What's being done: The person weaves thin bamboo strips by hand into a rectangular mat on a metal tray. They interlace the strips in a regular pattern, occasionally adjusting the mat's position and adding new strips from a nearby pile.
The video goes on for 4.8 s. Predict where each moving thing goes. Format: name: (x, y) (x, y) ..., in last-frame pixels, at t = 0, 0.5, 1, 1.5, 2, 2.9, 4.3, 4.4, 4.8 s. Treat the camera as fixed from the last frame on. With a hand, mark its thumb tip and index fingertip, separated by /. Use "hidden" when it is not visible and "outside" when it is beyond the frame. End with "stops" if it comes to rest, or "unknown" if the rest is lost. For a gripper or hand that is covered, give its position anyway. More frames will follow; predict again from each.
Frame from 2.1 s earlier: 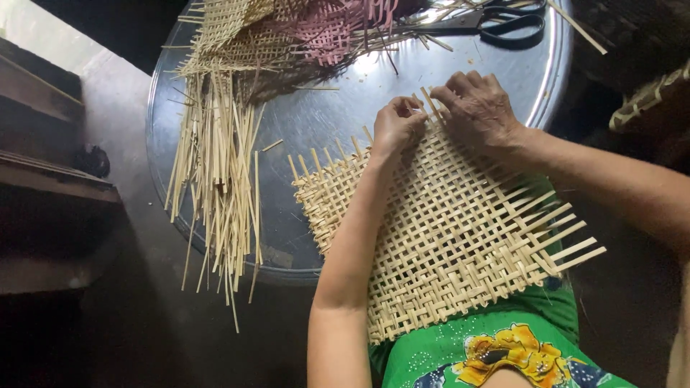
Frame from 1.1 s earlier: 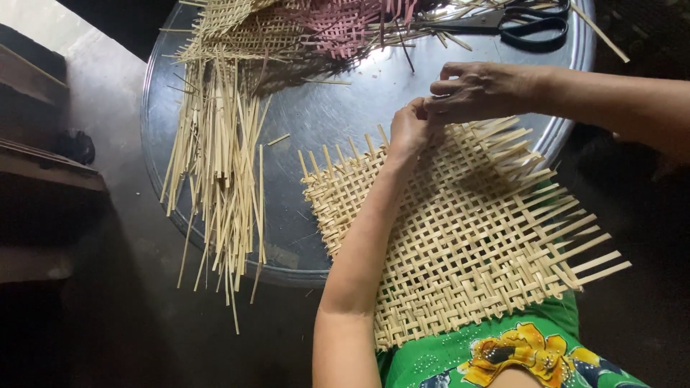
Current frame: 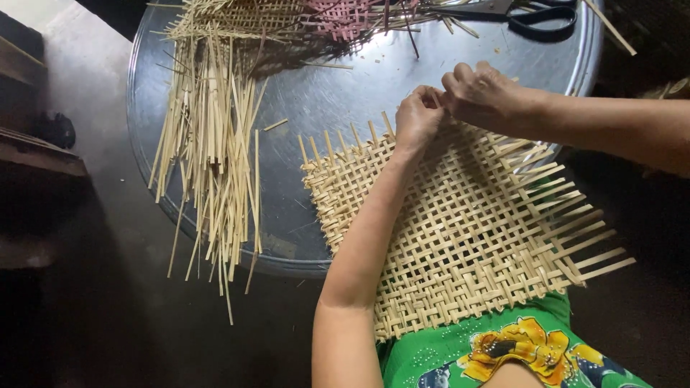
left hand: (445, 107)/(443, 103) (450, 109)/(446, 105) (452, 113)/(455, 108) (446, 109)/(449, 111) (438, 112)/(447, 106) (437, 113)/(447, 104) (457, 109)/(445, 101) stops
right hand: (466, 89)/(455, 84) (464, 96)/(473, 97) (457, 109)/(454, 115) (458, 99)/(451, 101) (459, 114)/(446, 114) (458, 103)/(440, 104) (471, 99)/(470, 93) stops

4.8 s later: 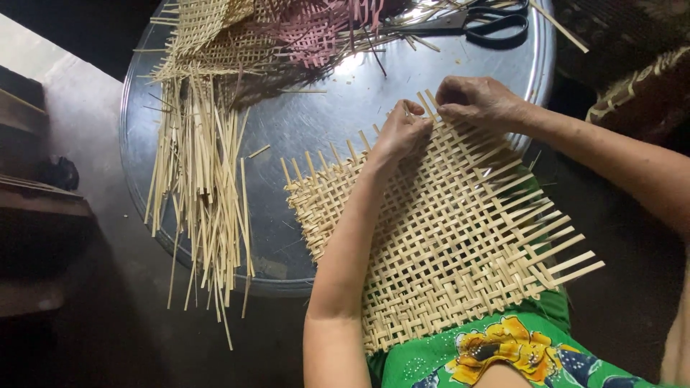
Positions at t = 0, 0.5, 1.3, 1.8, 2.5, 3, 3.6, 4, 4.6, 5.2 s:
left hand: (434, 122)/(422, 115) (412, 100)/(410, 88) (442, 113)/(435, 112) (442, 119)/(432, 118) (445, 120)/(437, 110) (440, 112)/(435, 108) (440, 110)/(433, 107) (408, 103)/(411, 104) (424, 112)/(410, 94) (441, 110)/(435, 111)
right hand: (441, 111)/(440, 104) (446, 110)/(444, 102) (443, 97)/(427, 96) (448, 101)/(446, 82) (448, 120)/(462, 123) (442, 130)/(462, 123) (448, 125)/(463, 119) (437, 122)/(441, 113) (445, 107)/(435, 92) (442, 97)/(421, 98)

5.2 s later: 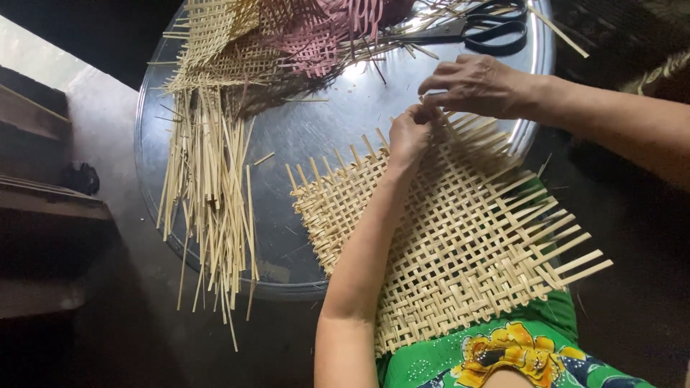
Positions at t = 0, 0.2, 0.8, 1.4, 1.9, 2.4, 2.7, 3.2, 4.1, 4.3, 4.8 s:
left hand: (445, 112)/(439, 114) (443, 118)/(438, 111) (445, 115)/(435, 112) (448, 114)/(436, 110) (446, 117)/(438, 108) (439, 107)/(422, 80) (469, 123)/(452, 120) (458, 125)/(455, 123) (461, 124)/(457, 121) (459, 119)/(457, 117) (461, 121)/(453, 121)
right hand: (446, 100)/(424, 101) (448, 97)/(415, 108) (452, 100)/(433, 99) (462, 93)/(458, 93) (457, 109)/(479, 117) (454, 111)/(469, 127) (470, 130)/(466, 130) (489, 111)/(490, 105) (487, 113)/(488, 105) (492, 106)/(487, 98) (476, 110)/(447, 101)

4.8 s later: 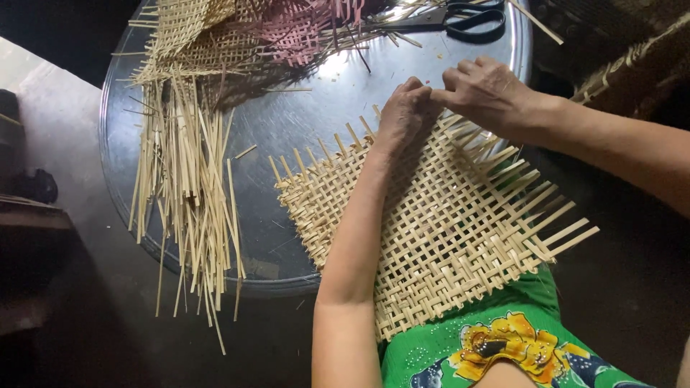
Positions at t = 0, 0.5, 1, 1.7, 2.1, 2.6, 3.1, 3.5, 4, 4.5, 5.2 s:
left hand: (443, 107)/(436, 107) (445, 95)/(442, 109) (447, 100)/(445, 109) (434, 98)/(440, 100) (433, 99)/(439, 105) (443, 100)/(434, 102) (440, 107)/(439, 104) (442, 102)/(440, 101) (444, 112)/(438, 107) (435, 108)/(437, 117) (425, 106)/(426, 103)
right hand: (457, 95)/(429, 86) (455, 90)/(461, 73) (464, 101)/(462, 92) (462, 103)/(460, 98) (446, 103)/(441, 99) (445, 115)/(432, 108) (446, 108)/(450, 101) (447, 112)/(449, 100) (442, 119)/(450, 105) (442, 131)/(448, 116) (446, 121)/(450, 122)

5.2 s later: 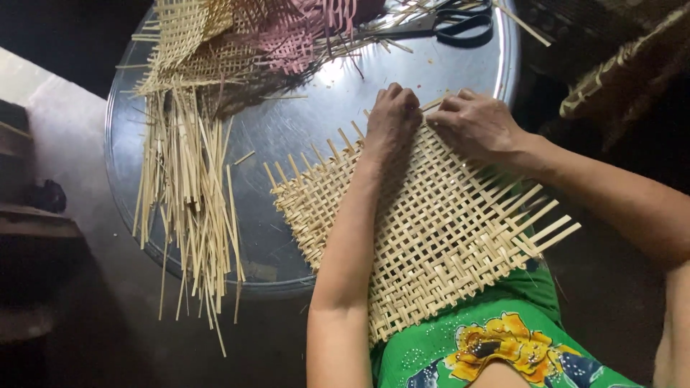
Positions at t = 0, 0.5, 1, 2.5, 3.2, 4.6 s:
woven bamboo mat: (408, 221) (407, 223) (382, 196) (424, 206) (423, 205) (428, 202)
left hand: (416, 112)/(416, 110) (422, 109)/(420, 101) (362, 71)/(359, 72) (303, 164)/(304, 159) (301, 165)/(298, 172) (316, 173)/(310, 169)
right hand: (435, 127)/(439, 128) (448, 123)/(439, 111) (432, 196)/(411, 164) (333, 175)/(311, 158) (329, 177)/(314, 164) (327, 162)/(312, 159)

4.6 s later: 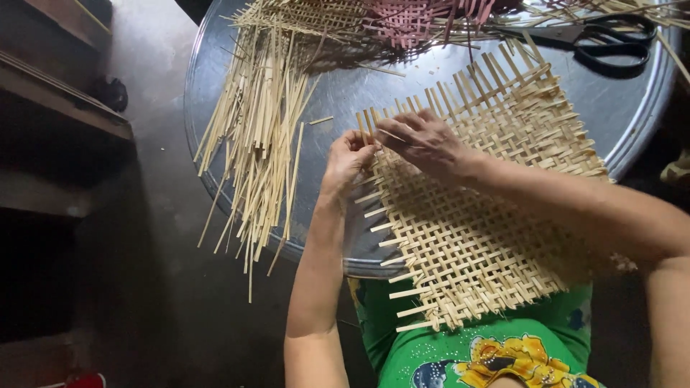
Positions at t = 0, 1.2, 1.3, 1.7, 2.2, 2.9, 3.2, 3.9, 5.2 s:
woven bamboo mat: (491, 205) (485, 198) (486, 200) (487, 202) (486, 204) (480, 203) (480, 204) (481, 204) (474, 199)
left hand: (378, 147)/(373, 141) (376, 145)/(371, 139) (376, 144)/(370, 136) (376, 143)/(361, 127) stops
right hand: (394, 140)/(380, 135) (377, 137)/(367, 138) (378, 138)/(372, 137) (384, 135)/(383, 133) (380, 144)/(396, 148) (389, 150)/(381, 154) (388, 157)/(379, 162) (384, 152)/(379, 152) (392, 154)/(385, 151)

